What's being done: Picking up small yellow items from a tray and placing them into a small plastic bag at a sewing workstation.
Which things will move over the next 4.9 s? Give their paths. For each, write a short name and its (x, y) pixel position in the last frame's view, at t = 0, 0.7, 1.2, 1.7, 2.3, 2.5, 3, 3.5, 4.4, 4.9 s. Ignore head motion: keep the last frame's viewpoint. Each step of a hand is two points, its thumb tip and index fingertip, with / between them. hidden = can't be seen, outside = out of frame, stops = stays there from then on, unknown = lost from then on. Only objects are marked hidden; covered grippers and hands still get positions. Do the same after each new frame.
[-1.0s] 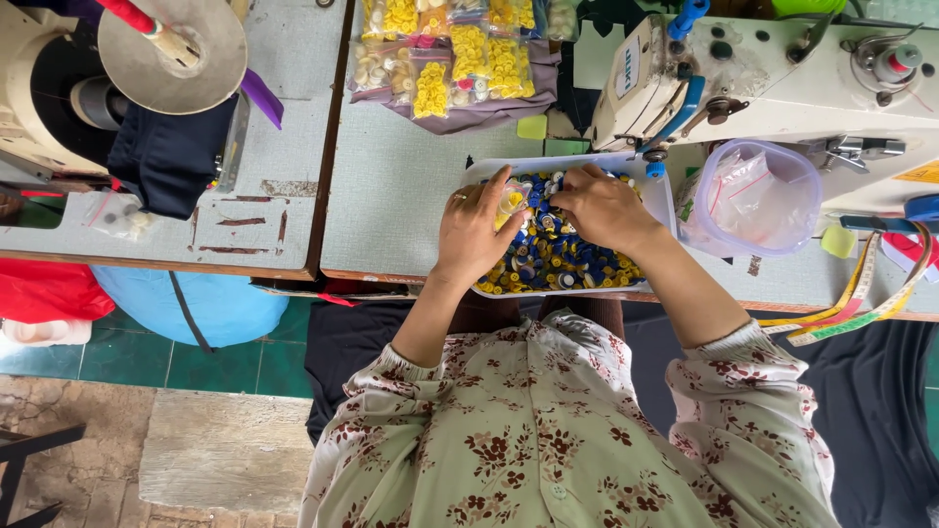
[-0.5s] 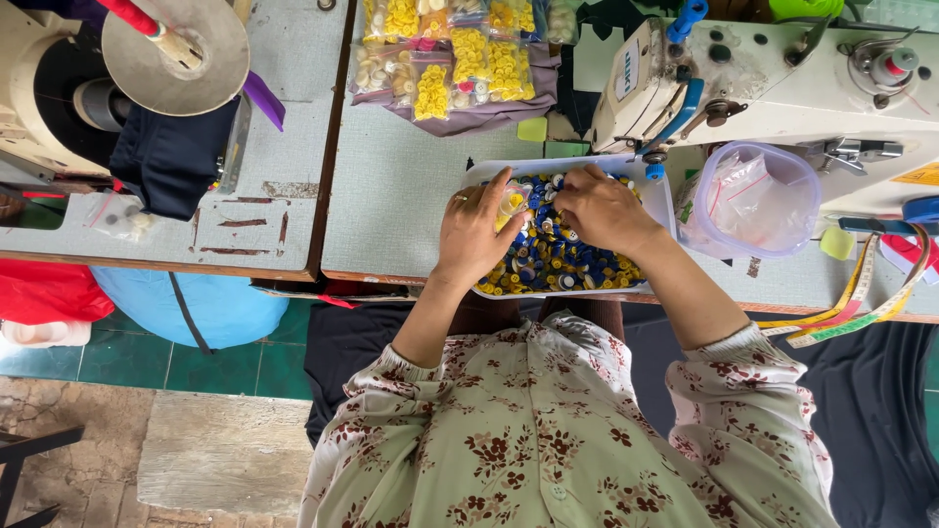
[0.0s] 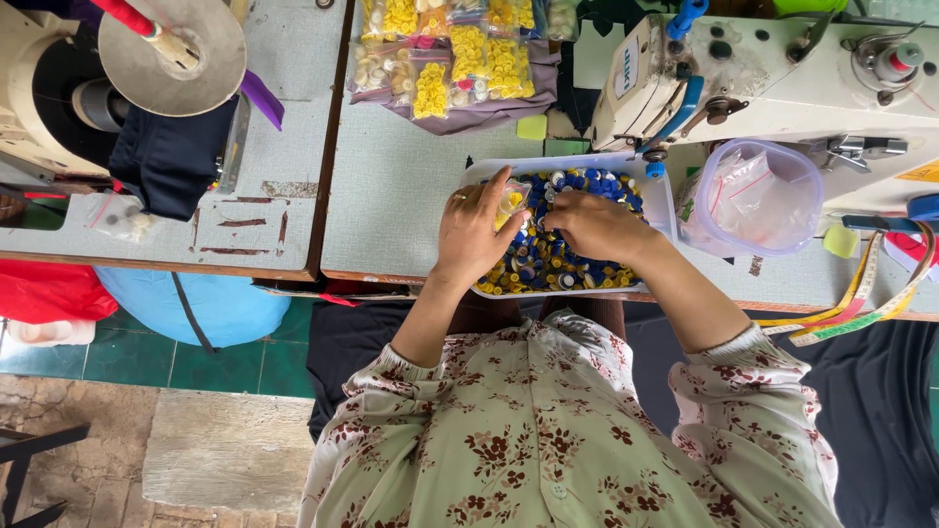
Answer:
small clear zip bag of yellow buttons: (511, 202) (510, 202) (508, 207) (505, 195) (513, 205) (519, 200) (522, 206) (520, 207) (532, 221) (530, 227)
left hand: (526, 212)/(509, 170) (527, 214)/(509, 171) (527, 214)/(511, 171) (506, 195)/(489, 151) (541, 228)/(506, 147) (530, 225)/(510, 153) (537, 229)/(517, 164) (537, 228)/(520, 191) (522, 215)/(521, 206) (520, 215)/(517, 213)
right hand: (562, 223)/(544, 229) (558, 209)/(555, 215) (537, 201)/(510, 202) (557, 206)/(542, 198) (528, 203)/(532, 198) (527, 193)/(536, 184) (535, 206)/(520, 194) (534, 211)/(533, 209) (541, 209)/(544, 188) (536, 216)/(539, 210)

